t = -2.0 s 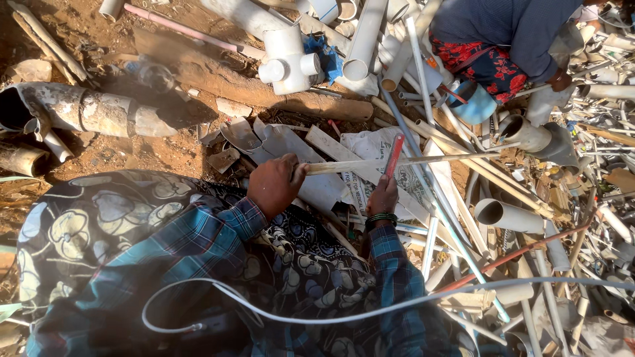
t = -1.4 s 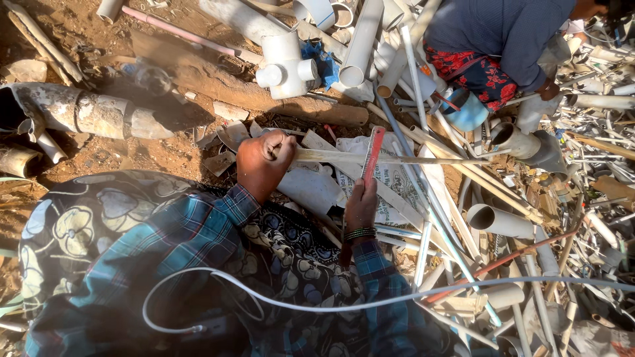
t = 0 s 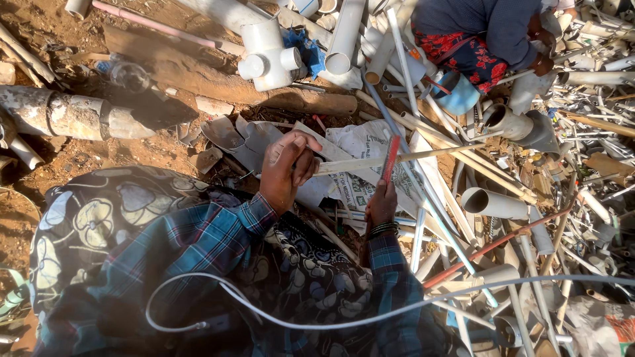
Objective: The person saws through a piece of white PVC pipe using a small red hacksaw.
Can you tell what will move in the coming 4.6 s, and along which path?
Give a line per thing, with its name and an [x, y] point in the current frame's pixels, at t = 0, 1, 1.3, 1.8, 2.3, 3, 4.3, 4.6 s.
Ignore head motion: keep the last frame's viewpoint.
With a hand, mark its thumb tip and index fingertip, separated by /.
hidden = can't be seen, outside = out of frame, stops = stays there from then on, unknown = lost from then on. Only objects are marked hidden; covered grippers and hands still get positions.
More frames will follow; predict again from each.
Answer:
small red hacksaw blade: [388, 169] [380, 165] [390, 168] [391, 166] [380, 162] [363, 163] [354, 165] [362, 165]
left hand: [298, 137]/[316, 150] [293, 135]/[311, 151] [286, 132]/[304, 147] [286, 138]/[303, 151] [279, 133]/[298, 146] [270, 139]/[288, 149] [266, 137]/[284, 146] [272, 138]/[289, 149]
right hand: [383, 179]/[376, 189] [375, 178]/[366, 186] [386, 173]/[376, 179] [388, 170]/[379, 177] [375, 173]/[367, 181] [358, 176]/[352, 183] [351, 180]/[344, 186] [352, 183]/[346, 186]

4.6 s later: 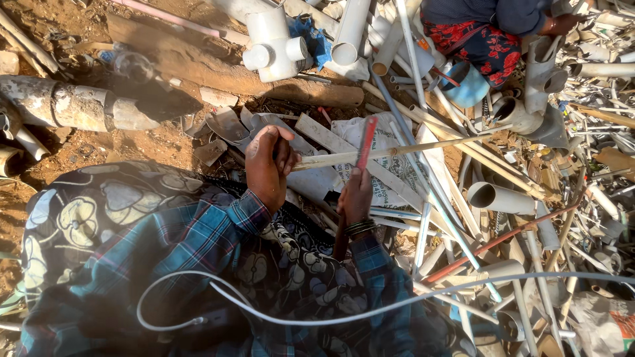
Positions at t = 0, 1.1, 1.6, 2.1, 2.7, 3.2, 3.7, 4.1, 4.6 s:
long thin off-white PVC pipe piece: [389, 152] [401, 149] [406, 150] [404, 147] [407, 153] [413, 155] [415, 155] [416, 152] [398, 155]
small red hacksaw blade: [363, 155] [339, 160] [358, 159] [368, 168] [360, 169] [338, 169] [325, 178] [336, 170] [344, 183]
left hand: [268, 128]/[286, 139] [296, 138]/[311, 159] [287, 142]/[304, 160] [274, 145]/[291, 162] [284, 157]/[301, 173] [283, 152]/[299, 167] [275, 149]/[292, 159] [272, 150]/[287, 160] [249, 142]/[265, 146]
right hand: [353, 174]/[346, 177] [345, 180]/[339, 184] [355, 177]/[347, 180] [362, 181]/[355, 187] [356, 182]/[349, 189] [338, 186]/[332, 192] [332, 198]/[333, 200] [340, 186]/[338, 192] [335, 201]/[326, 204]

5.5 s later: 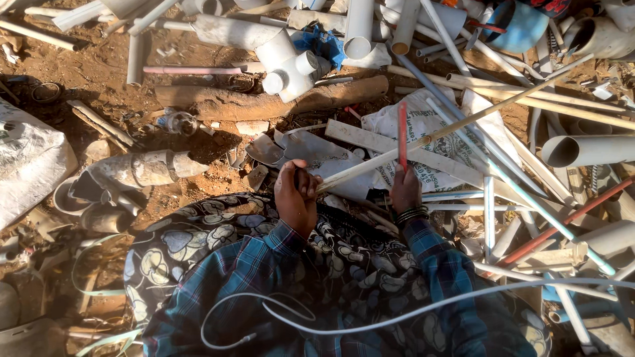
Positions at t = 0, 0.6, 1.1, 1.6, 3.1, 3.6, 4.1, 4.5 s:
long thin off-white PVC pipe piece: [437, 134] [437, 140] [409, 142] [432, 130] [419, 129] [430, 127] stops
small red hacksaw blade: [403, 144] [345, 169] [365, 145] [363, 148] [383, 133] [356, 147] [389, 135] [373, 143]
left hand: [287, 165]/[301, 167] [284, 161]/[297, 162] [314, 145]/[310, 136] [318, 145]/[315, 133] [337, 165]/[328, 164] [340, 160]/[332, 176] [341, 163]/[336, 183] [341, 161]/[336, 182]
right hand: [398, 163]/[395, 175] [361, 191]/[364, 191] [368, 174]/[374, 183] [365, 176]/[366, 184] [379, 150]/[377, 160] [360, 176]/[358, 179] [386, 157]/[383, 167] [374, 167]/[373, 178]

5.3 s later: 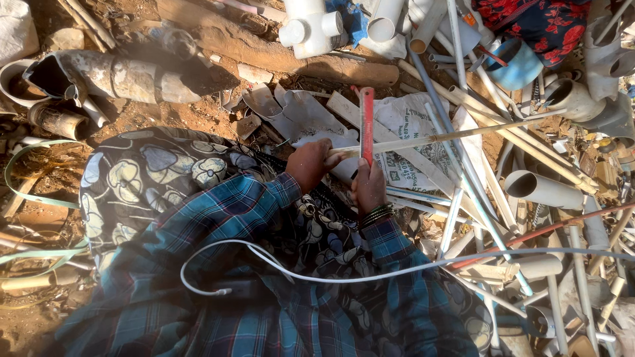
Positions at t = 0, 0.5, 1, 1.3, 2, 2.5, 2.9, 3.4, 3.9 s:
long thin off-white PVC pipe piece: [435, 139] [435, 141] [432, 140] [433, 136] [440, 139] [439, 138] [436, 135] [433, 137] [458, 131]
small red hacksaw blade: [367, 135] [364, 137] [371, 136] [351, 139] [347, 138] [362, 140] [371, 136] [375, 137] [444, 146]
left hand: [344, 156]/[326, 156] [347, 157]/[329, 156] [328, 141]/[322, 169] [322, 133]/[324, 161] [333, 137]/[323, 165] [333, 141]/[320, 167] [320, 125]/[311, 149] [321, 132]/[314, 145] [348, 129]/[334, 120]
right hand: [363, 161]/[358, 169] [360, 167]/[355, 171] [365, 160]/[361, 172] [348, 168]/[346, 169] [346, 164]/[353, 159] [361, 163]/[363, 166] [365, 164]/[365, 164] [367, 165]/[367, 166] [426, 160]/[423, 165]

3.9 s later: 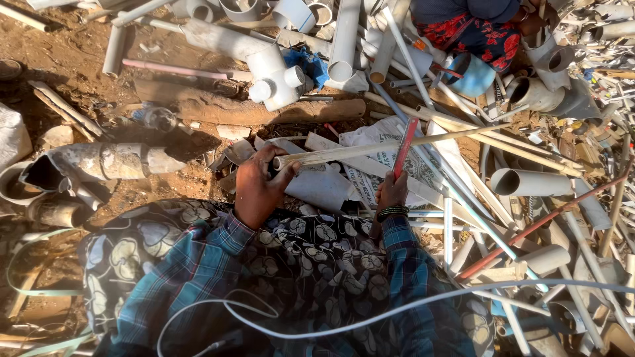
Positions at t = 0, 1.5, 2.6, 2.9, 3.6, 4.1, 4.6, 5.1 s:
long thin off-white PVC pipe piece: [393, 145] [427, 151] [428, 153] [431, 155] [440, 155] [435, 145] [433, 154] [425, 159]
small red hacksaw blade: [402, 155] [407, 147] [352, 172] [390, 175] [382, 205] [360, 202] [367, 200] [374, 202]
left hand: [295, 165]/[283, 159] [316, 204]/[325, 216] [317, 210]/[325, 218] [310, 205]/[321, 214] [316, 201]/[328, 207] [307, 190]/[321, 199] [313, 184]/[327, 195] [314, 198]/[327, 202]
right hand: [389, 171]/[388, 177] [399, 165]/[395, 176] [366, 202]/[366, 204] [389, 195]/[392, 201] [380, 233]/[376, 236] [358, 233]/[355, 229] [364, 232]/[359, 234] [369, 227]/[369, 230]

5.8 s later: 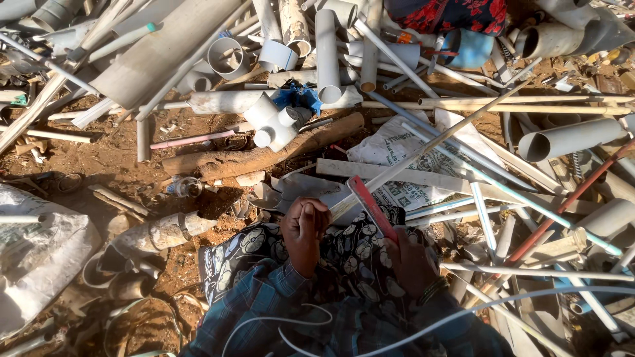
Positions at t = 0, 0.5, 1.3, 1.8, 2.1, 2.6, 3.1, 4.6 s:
long thin off-white PVC pipe piece: [425, 149] [429, 147] [412, 140] [403, 149] [399, 146] [411, 146] [422, 147] [408, 136]
small red hacksaw blade: [376, 214] [410, 190] [352, 202] [370, 199] [362, 212] [396, 169] [376, 181] [394, 181]
left hand: [305, 205]/[324, 210] [316, 226]/[333, 225] [281, 187]/[296, 187] [289, 190]/[300, 189] [288, 188]/[300, 187] [326, 183]/[329, 176] [339, 187]/[347, 194] [338, 190]/[337, 196]
right hand: [390, 232]/[395, 228] [416, 215]/[426, 212] [365, 226]/[371, 215] [377, 218]/[386, 207] [374, 235]/[382, 223] [402, 191]/[405, 191] [390, 196]/[397, 193] [403, 203]/[409, 206]

